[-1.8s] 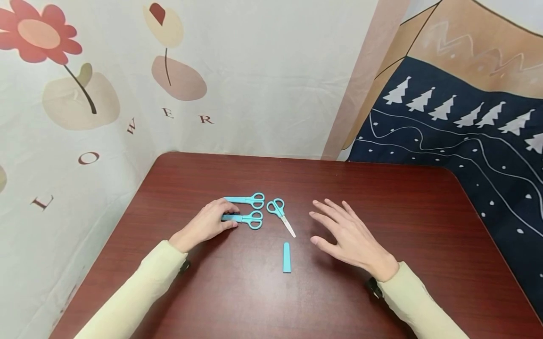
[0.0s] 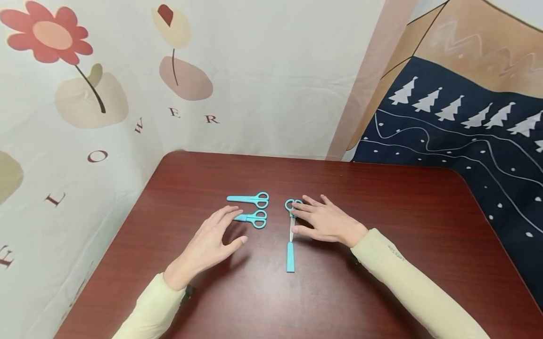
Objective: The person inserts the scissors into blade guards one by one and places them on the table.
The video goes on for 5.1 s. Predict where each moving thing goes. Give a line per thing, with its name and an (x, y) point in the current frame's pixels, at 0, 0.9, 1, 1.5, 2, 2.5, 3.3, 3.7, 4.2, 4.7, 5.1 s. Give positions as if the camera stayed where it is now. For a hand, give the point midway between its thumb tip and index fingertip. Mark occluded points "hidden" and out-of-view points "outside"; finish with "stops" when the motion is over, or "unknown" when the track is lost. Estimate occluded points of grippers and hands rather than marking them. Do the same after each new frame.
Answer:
blue-handled scissors: (292, 217) (310, 222) (310, 222) (316, 227) (333, 234) (343, 237) (344, 233) (342, 232) (334, 232) (328, 232) (326, 232)
blue plastic blade guard: (290, 257) (290, 257) (290, 257) (290, 257) (290, 257) (290, 258) (283, 250) (281, 239) (280, 233) stops
left hand: (236, 226) (258, 232) (261, 233) (268, 240) (280, 255) (284, 262) (277, 254) (276, 243) (275, 236) stops
right hand: (284, 221) (308, 227) (307, 226) (312, 227) (328, 233) (337, 236) (340, 237) (339, 236) (331, 236) (324, 235) (323, 236)

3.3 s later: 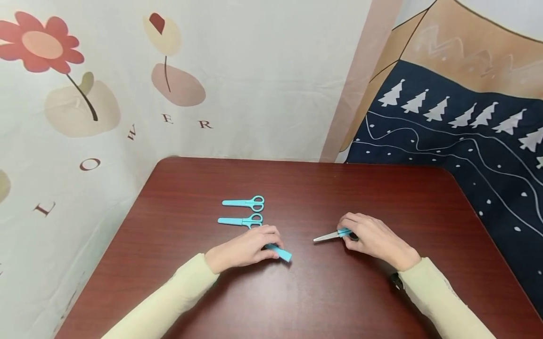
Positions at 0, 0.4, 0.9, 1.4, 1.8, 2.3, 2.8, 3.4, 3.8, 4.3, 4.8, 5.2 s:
blue-handled scissors: (339, 234) (336, 233) (329, 233) (323, 233) (321, 233) (318, 234) (315, 233) (308, 235) (306, 235) stops
blue plastic blade guard: (279, 252) (276, 241) (275, 235) (276, 233) (276, 232) (276, 232) (279, 232) stops
left hand: (273, 256) (271, 246) (271, 238) (271, 236) (272, 236) (272, 236) stops
right hand: (335, 237) (334, 237) (326, 237) (319, 236) (318, 237) (314, 237) (310, 237) (304, 241) (302, 239) stops

